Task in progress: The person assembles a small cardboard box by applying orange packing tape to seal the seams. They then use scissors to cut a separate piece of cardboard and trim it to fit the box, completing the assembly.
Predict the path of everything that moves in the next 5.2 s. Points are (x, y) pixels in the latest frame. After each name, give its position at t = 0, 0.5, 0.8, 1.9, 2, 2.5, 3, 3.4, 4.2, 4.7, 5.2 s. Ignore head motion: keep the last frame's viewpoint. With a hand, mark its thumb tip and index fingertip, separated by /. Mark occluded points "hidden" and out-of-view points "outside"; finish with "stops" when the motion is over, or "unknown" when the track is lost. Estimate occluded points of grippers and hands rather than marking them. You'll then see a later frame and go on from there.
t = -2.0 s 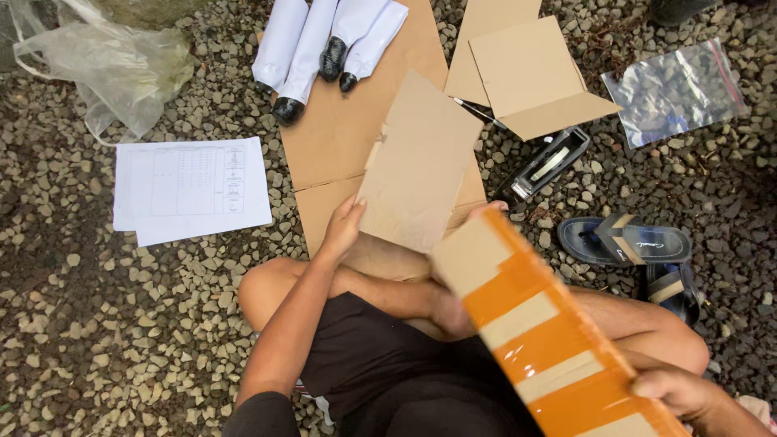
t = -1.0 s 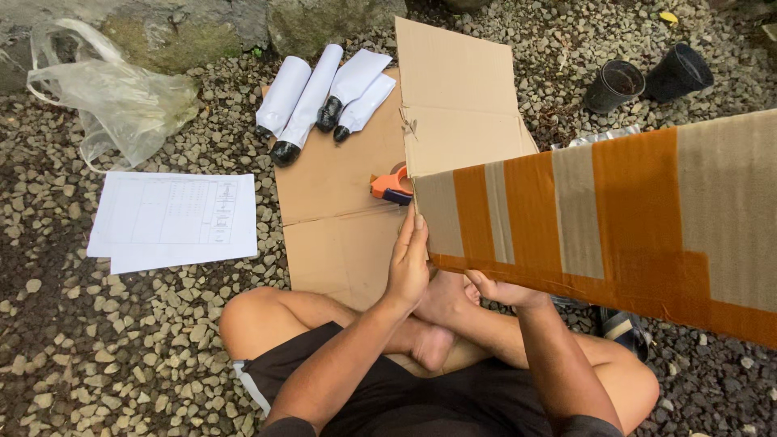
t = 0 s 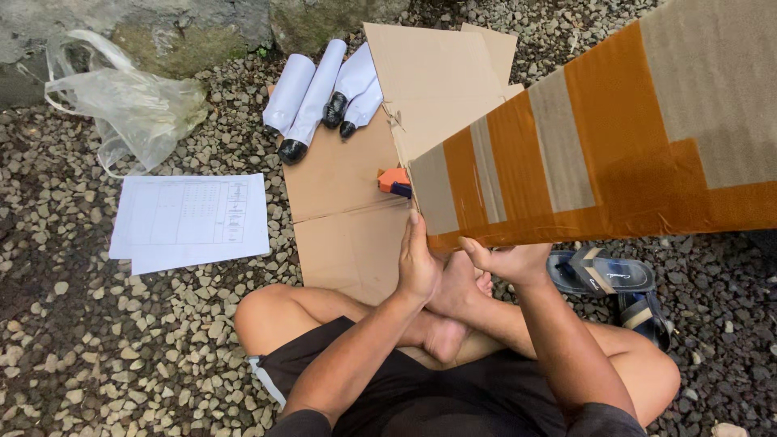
triangular cardboard box with orange tape: (613, 146) (599, 146) (605, 146) (465, 123) (460, 124) (410, 108) (355, 123) (531, 113) (147, 175) (151, 129) (138, 231)
large creased cardboard sheet: (437, 85) (424, 87) (430, 94) (388, 127) (383, 121) (432, 195) (442, 174) (388, 80) (408, 119) (420, 121) (435, 146)
left hand: (412, 215)/(436, 194) (390, 214)/(420, 186) (386, 202)/(416, 189) (418, 251)/(387, 168) (416, 250)/(383, 168) (390, 250)/(376, 182) (372, 257)/(367, 179) (411, 235)/(375, 144) (344, 244)/(324, 195) (344, 246)/(325, 179) (322, 225)/(308, 156)
right hand: (464, 234)/(484, 211) (450, 239)/(468, 211) (441, 240)/(457, 215) (415, 242)/(483, 153) (411, 246)/(482, 150) (456, 217)/(466, 213) (485, 197)/(491, 188) (504, 190)/(504, 180) (411, 227)/(436, 225) (416, 212)/(445, 206) (432, 202)/(445, 197)

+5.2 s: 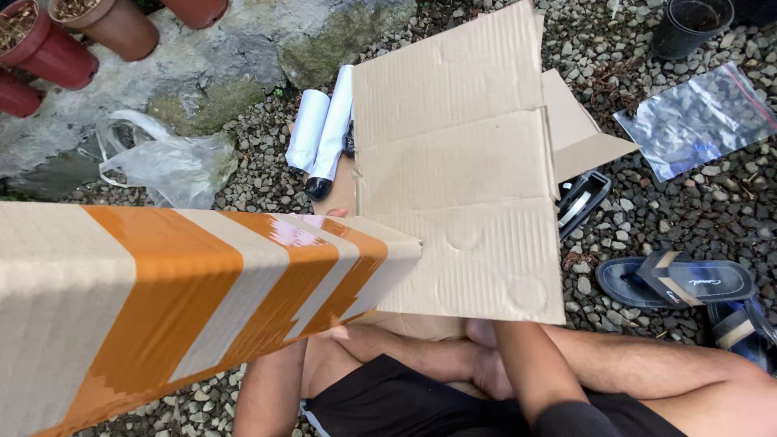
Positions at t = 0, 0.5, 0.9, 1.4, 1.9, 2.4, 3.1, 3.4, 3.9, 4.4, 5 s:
large creased cardboard sheet: (455, 164) (451, 147) hidden hidden hidden hidden hidden hidden hidden hidden hidden
yellow-handled scissors: hidden (521, 317) (510, 332) (505, 322) (509, 317) (508, 318) (507, 357) (600, 319) (579, 336) (516, 355) (514, 335)
right hand: (466, 215)/(481, 205) (517, 333)/(516, 319) (499, 351)/(498, 335) (483, 329)/(490, 342) (486, 321)/(491, 338) (484, 321)/(490, 342) (492, 378)/(494, 368) (544, 314)/(554, 300) (540, 340)/(536, 326) (501, 362)/(494, 370) (502, 350)/(483, 356)

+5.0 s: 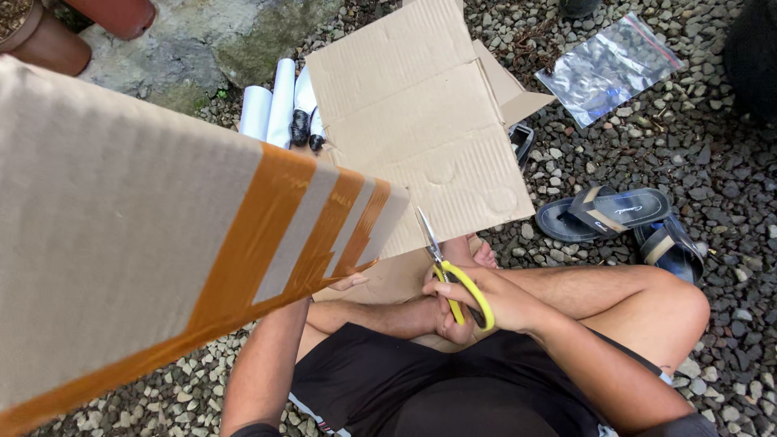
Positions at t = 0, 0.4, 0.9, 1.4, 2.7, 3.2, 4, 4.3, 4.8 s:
triangular cardboard box with orange tape: hidden hidden hidden hidden hidden hidden (216, 189) (282, 188) (325, 189)
large creased cardboard sheet: hidden hidden hidden hidden hidden hidden (490, 132) (483, 134) (484, 147)
yellow-handled scissors: (446, 267) (442, 269) (450, 274) (445, 263) (452, 278) (456, 277) (475, 267) (479, 274) (493, 295)
right hand: (440, 284)/(427, 296) (448, 283)/(430, 292) (453, 293)/(442, 289) (450, 271)/(438, 282) (443, 284)/(438, 270) (445, 277)/(444, 275) (463, 253)/(466, 266) (466, 259)/(469, 270) (483, 280)/(484, 288)

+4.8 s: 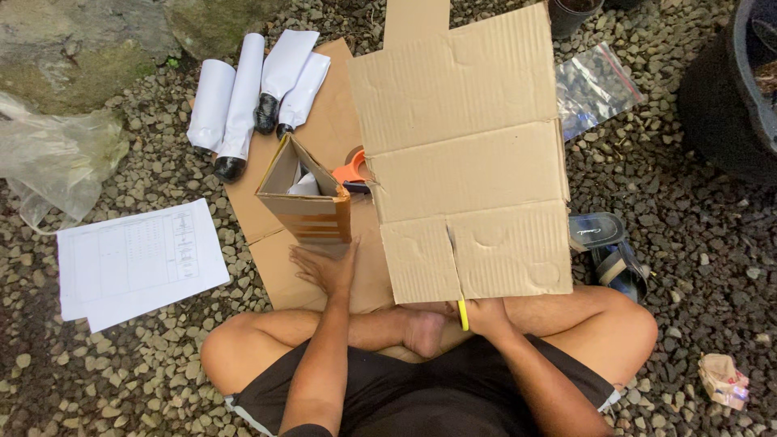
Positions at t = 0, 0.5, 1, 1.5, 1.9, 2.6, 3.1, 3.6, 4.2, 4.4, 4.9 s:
large creased cardboard sheet: (464, 160) (457, 167) (481, 184) (469, 183) (362, 113) (342, 130) (352, 141) (360, 150) (364, 118) (363, 123) (349, 95)
yellow-handled scissors: (463, 308) (456, 314) (476, 341) (491, 343) (497, 302) (456, 311) (457, 299) (453, 287) (440, 237) (437, 244) (432, 261)
left hand: (361, 232)/(283, 242) (399, 261)/(395, 238) (431, 271)/(429, 255) (415, 255)/(420, 235) (372, 214)/(380, 200) (409, 242)/(406, 223) (415, 237)/(405, 219) (423, 243)/(421, 241) (415, 207)/(410, 204) (411, 215)/(408, 215) (410, 192)/(404, 183)
right hand: (453, 293)/(454, 301) (445, 294)/(444, 288) (458, 319)/(457, 302) (470, 311)/(470, 291) (473, 292)/(477, 280) (426, 303)/(437, 290) (424, 291)/(438, 288) (420, 280)/(422, 285) (417, 230)/(417, 235) (417, 235)/(417, 240) (411, 259)/(412, 257)

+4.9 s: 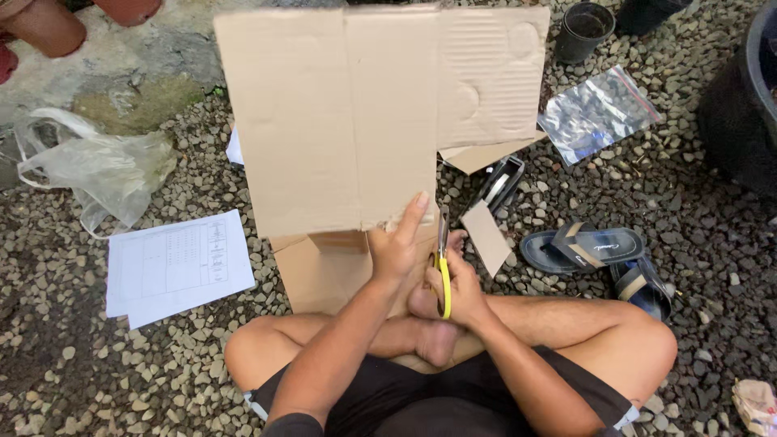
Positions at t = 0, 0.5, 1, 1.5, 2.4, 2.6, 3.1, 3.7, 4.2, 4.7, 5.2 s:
triangular cardboard box with orange tape: (340, 243) (340, 243) (340, 243) (340, 243) (315, 237) (308, 229) (394, 254) (346, 246) (339, 221) (350, 233) (334, 243)
large creased cardboard sheet: (370, 115) (479, 168) stops
yellow-handled scissors: (443, 265) (450, 330) (459, 327) (440, 328) stops
small cardboard rectangle: (486, 237) (486, 237) (494, 252) (424, 296) (446, 274) (453, 257) (393, 180) (284, 178) (346, 170) (373, 207) (288, 212)
left hand: (423, 201)/(418, 193) (444, 207)/(454, 228) (494, 259)/(485, 250) (414, 285)/(384, 254) (401, 307)/(294, 236) (319, 257)/(259, 204) (331, 282)/(359, 252) (389, 314)/(305, 244) (410, 258)/(319, 216) (419, 292)/(342, 223) (415, 277)/(331, 229)
right hand: (426, 268)/(427, 267) (452, 345)/(466, 335) (455, 362)/(457, 348) (465, 301)/(465, 289) (497, 292)/(503, 284) (506, 273)/(511, 264) (460, 212)/(470, 203) (381, 196)/(392, 186) (456, 206)/(460, 184) (466, 237)/(475, 221) (419, 275)/(394, 259)

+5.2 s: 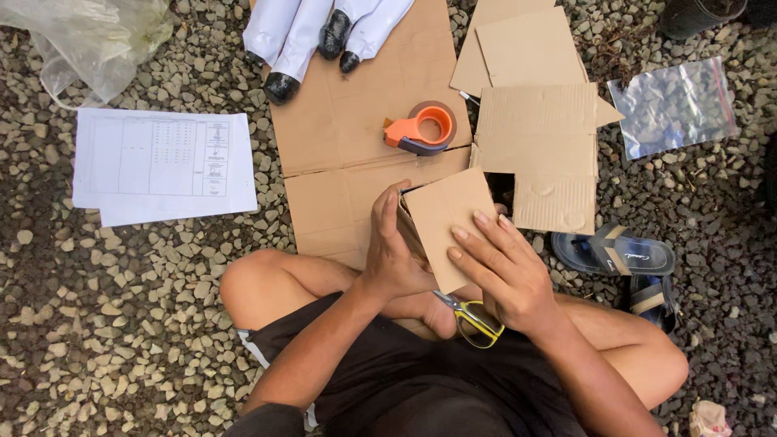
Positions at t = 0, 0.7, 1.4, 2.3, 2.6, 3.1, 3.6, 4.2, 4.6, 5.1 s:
triangular cardboard box with orange tape: (410, 225) (416, 229) (414, 236) (425, 226) (419, 231) (427, 216) (423, 231) (424, 214) (407, 219) (418, 253)
small cardboard rectangle: (455, 228) (470, 240) (466, 242) (471, 250) (462, 251) (461, 249) (477, 242) (469, 238) (452, 239) (373, 170)
left hand: (460, 263)/(392, 194) (470, 285)/(393, 207) (441, 265)/(433, 200) (418, 244)/(430, 217) (413, 250)/(431, 215) (415, 240)/(430, 217) (442, 272)/(433, 210) (478, 275)/(438, 224) (455, 258)/(423, 224) (398, 257)/(356, 143)
right hand: (475, 268)/(455, 245) (486, 275)/(471, 258) (483, 281)/(460, 266) (456, 304)/(467, 265) (450, 304)/(459, 268) (452, 302)/(458, 263) (467, 298)/(478, 256) (458, 291)/(465, 252) (438, 296)/(448, 254) (510, 284)/(539, 199)

